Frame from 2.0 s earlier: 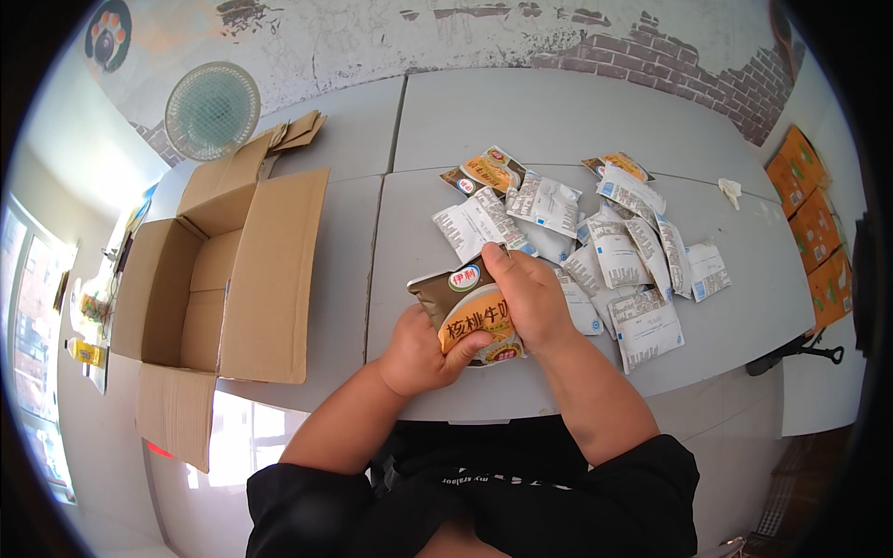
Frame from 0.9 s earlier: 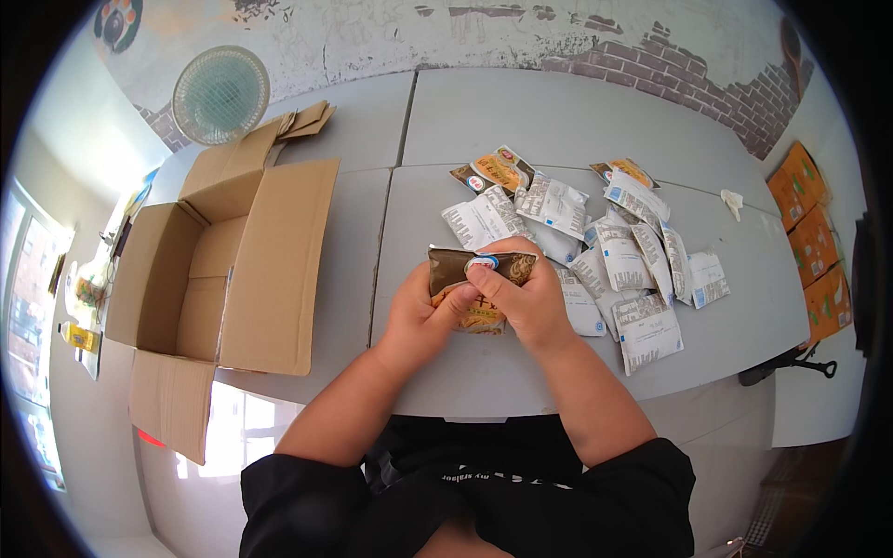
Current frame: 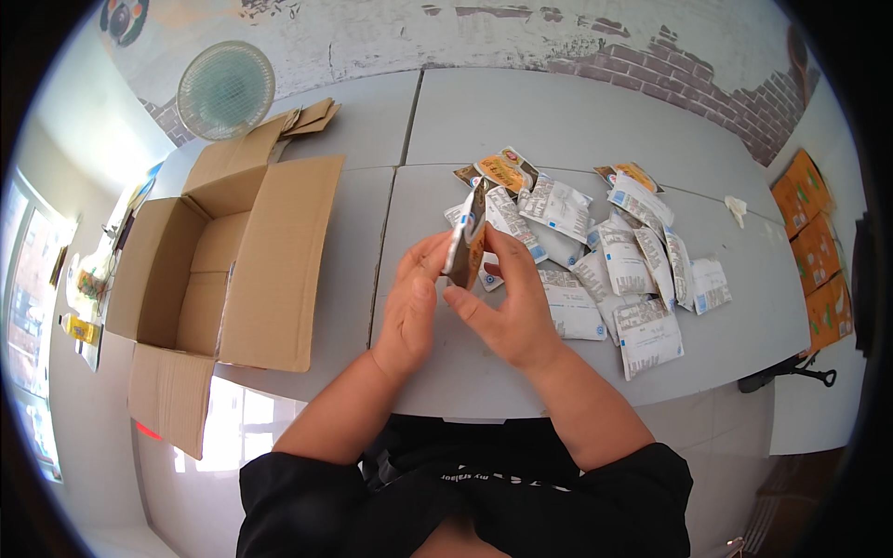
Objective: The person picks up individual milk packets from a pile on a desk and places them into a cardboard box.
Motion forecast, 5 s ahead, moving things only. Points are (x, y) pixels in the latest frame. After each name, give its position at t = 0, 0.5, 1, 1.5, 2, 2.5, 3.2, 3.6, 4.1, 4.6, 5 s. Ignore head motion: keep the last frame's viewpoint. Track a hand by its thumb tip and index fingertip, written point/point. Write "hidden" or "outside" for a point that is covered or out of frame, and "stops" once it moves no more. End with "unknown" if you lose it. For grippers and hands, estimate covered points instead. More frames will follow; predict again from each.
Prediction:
brown and orange walnut milk packet with white back: (467, 237) (499, 274) (488, 285) (484, 298) (469, 266) (449, 295) (437, 279) (453, 251) (467, 277) (463, 286) (459, 279)
left hand: (430, 278)/(460, 244) (449, 271)/(469, 264) (480, 305)/(477, 306) (496, 326)/(488, 308) (449, 280)/(459, 271) (409, 244)/(436, 253) (382, 231)/(417, 237) (386, 231)/(416, 223) (447, 262)/(459, 269) (440, 279)/(452, 273) (429, 277)/(446, 261)
right hand: (455, 294)/(484, 232) (505, 255)/(485, 244) (506, 247)/(485, 251) (518, 237)/(494, 246) (467, 276)/(460, 266) (439, 319)/(436, 298) (453, 291)/(451, 291) (477, 262)/(469, 254) (491, 250)/(485, 246) (506, 237)/(484, 257) (523, 228)/(485, 239)

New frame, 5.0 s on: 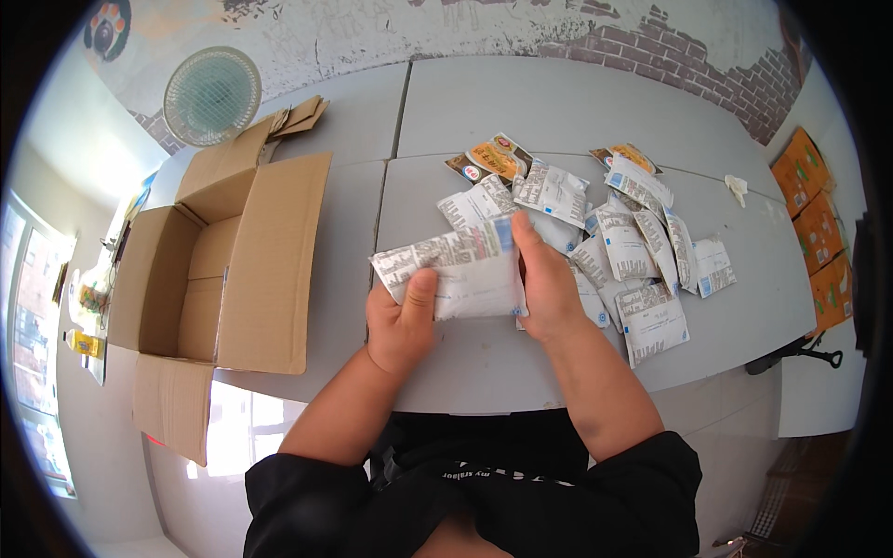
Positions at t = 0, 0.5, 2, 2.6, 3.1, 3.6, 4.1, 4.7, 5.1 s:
brown and orange walnut milk packet with white back: (453, 272) (489, 241) (488, 248) (452, 270) (459, 255) (464, 260) (466, 274) (470, 243) (469, 248)
left hand: (423, 271)/(439, 254) (462, 303)/(475, 259) (455, 267)/(464, 262) (418, 240)/(424, 234) (446, 249)/(445, 237) (444, 249)/(448, 247) (414, 240)/(449, 259) (446, 262)/(453, 240) (447, 262)/(455, 244)
right hand: (517, 216)/(479, 229) (526, 230)/(503, 206) (534, 221)/(505, 212) (474, 269)/(466, 247) (473, 273)/(472, 243) (474, 269)/(469, 242) (493, 241)/(470, 252) (489, 259)/(480, 231) (482, 264)/(479, 238)

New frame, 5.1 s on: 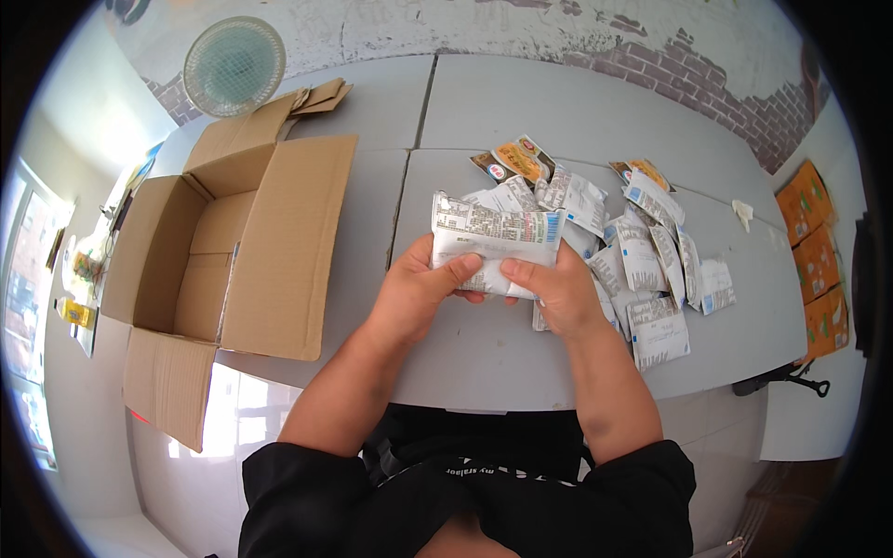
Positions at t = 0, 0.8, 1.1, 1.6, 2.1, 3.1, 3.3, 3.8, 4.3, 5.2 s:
brown and orange walnut milk packet with white back: (495, 246) (469, 300) (366, 250) (204, 263) (221, 288) hidden hidden hidden hidden hidden
brown and orange walnut milk packet with white back: (516, 160) (516, 160) (516, 160) (516, 160) (516, 160) (522, 159) (516, 162) (490, 125) (524, 229) (506, 272)
left hand: (473, 257)/(480, 240) (449, 328)/(448, 278) (358, 274)/(341, 235) (196, 269)/(189, 262) (216, 284)/(216, 288) (499, 161)/(476, 150) (507, 169)/(478, 152) (478, 122)/(469, 123) (493, 222)/(496, 213) (500, 258)/(491, 256)
right hand: (509, 262)/(504, 236) (479, 325)/(471, 287) (502, 263)/(491, 245) (469, 287)/(470, 273) (460, 304)/(468, 289) (444, 333)/(455, 321) (438, 338)/(450, 329) (447, 310)/(456, 300) (530, 221)/(523, 217) (542, 223)/(512, 241)

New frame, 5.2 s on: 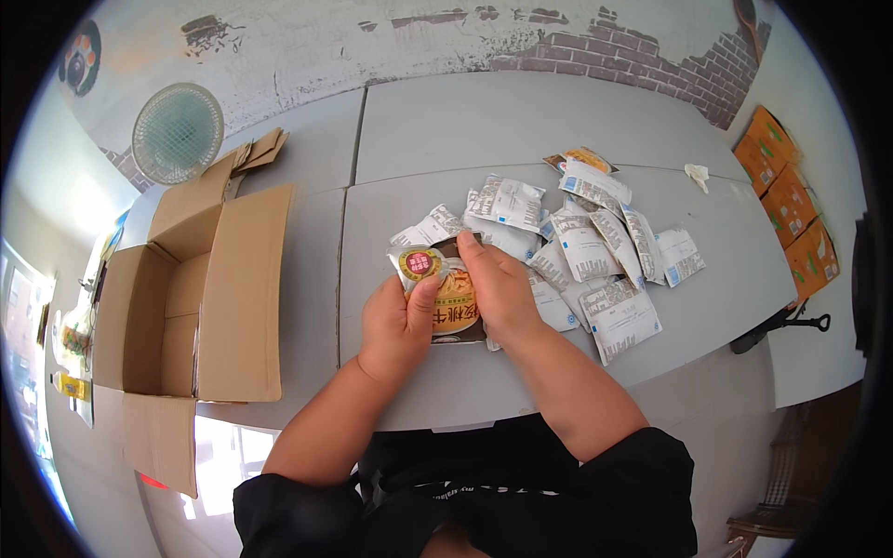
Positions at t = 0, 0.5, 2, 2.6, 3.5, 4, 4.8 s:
brown and orange walnut milk packet with white back: (444, 290) (449, 292) (416, 294) (411, 303) (418, 250) (424, 274) (438, 291)
left hand: (432, 279)/(429, 277) (435, 289)/(426, 284) (376, 242)/(411, 256) (376, 240)/(408, 261) (345, 242)/(374, 228) (415, 268)/(425, 265) (440, 296)/(438, 289)
right hand: (470, 235)/(447, 258) (459, 244)/(445, 266) (402, 324)/(408, 316) (402, 334)/(411, 332) (469, 254)/(454, 243) (467, 235)/(451, 244) (467, 240)/(457, 259)

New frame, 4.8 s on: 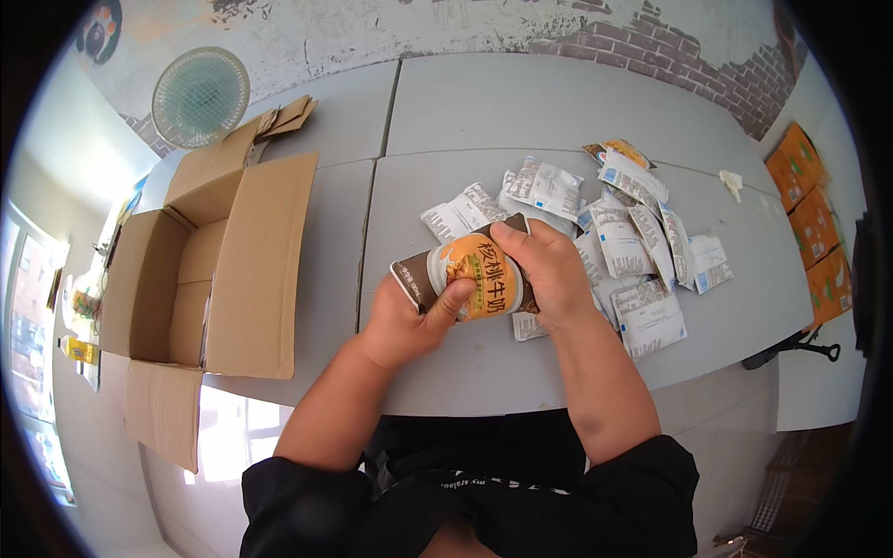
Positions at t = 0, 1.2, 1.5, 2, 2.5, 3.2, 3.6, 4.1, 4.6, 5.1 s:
brown and orange walnut milk packet with white back: (469, 273) (457, 270) (465, 277) (473, 287) (474, 285) (492, 227) (488, 264) (473, 274) (469, 278) (462, 275)
left hand: (471, 279)/(467, 271) (464, 275)/(475, 259) (481, 290)/(477, 261) (494, 307)/(489, 269) (492, 300)/(488, 269) (481, 293)/(470, 248) (444, 268)/(468, 263) (483, 301)/(482, 274) (486, 306)/(486, 283) (477, 303)/(480, 276)
right hand: (503, 222)/(489, 241) (480, 243)/(475, 250) (486, 248)/(483, 261) (505, 243)/(506, 268) (499, 234)/(497, 263) (471, 251)/(481, 216) (491, 246)/(471, 233) (494, 243)/(478, 236) (500, 234)/(486, 254) (497, 229)/(486, 254)

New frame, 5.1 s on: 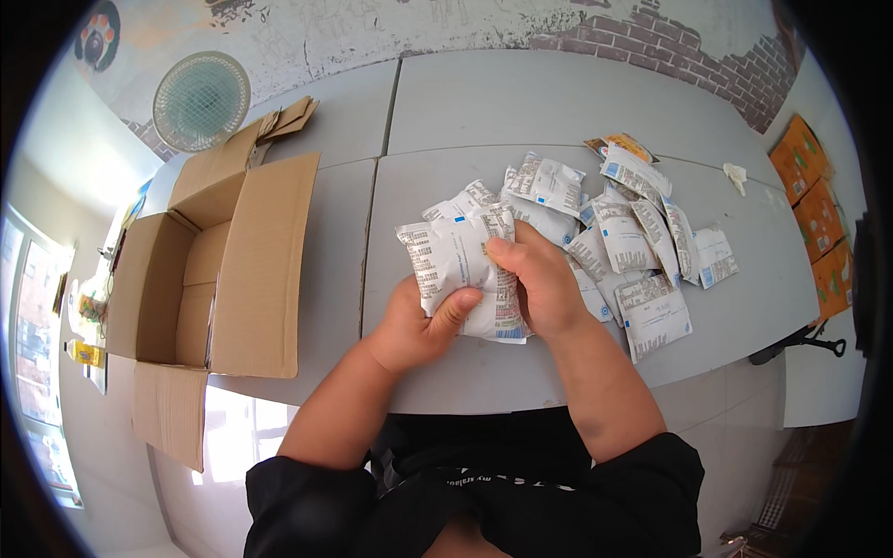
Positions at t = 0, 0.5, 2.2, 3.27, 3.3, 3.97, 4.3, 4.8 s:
brown and orange walnut milk packet with white back: (466, 272) (454, 263) (424, 259) (456, 256) (453, 258) (457, 269) (460, 274) (485, 227)
left hand: (481, 300)/(484, 273) (468, 293)/(473, 260) (364, 213)/(406, 212) (441, 253)/(454, 249) (440, 253)/(453, 247) (442, 275)/(456, 251) (446, 278)/(456, 252) (439, 274)/(471, 245)
right hand: (501, 225)/(491, 251) (492, 229)/(481, 257) (444, 281)/(444, 279) (487, 240)/(476, 230) (487, 238)/(476, 229) (507, 211)/(485, 230) (512, 208)/(485, 231) (523, 218)/(502, 198)

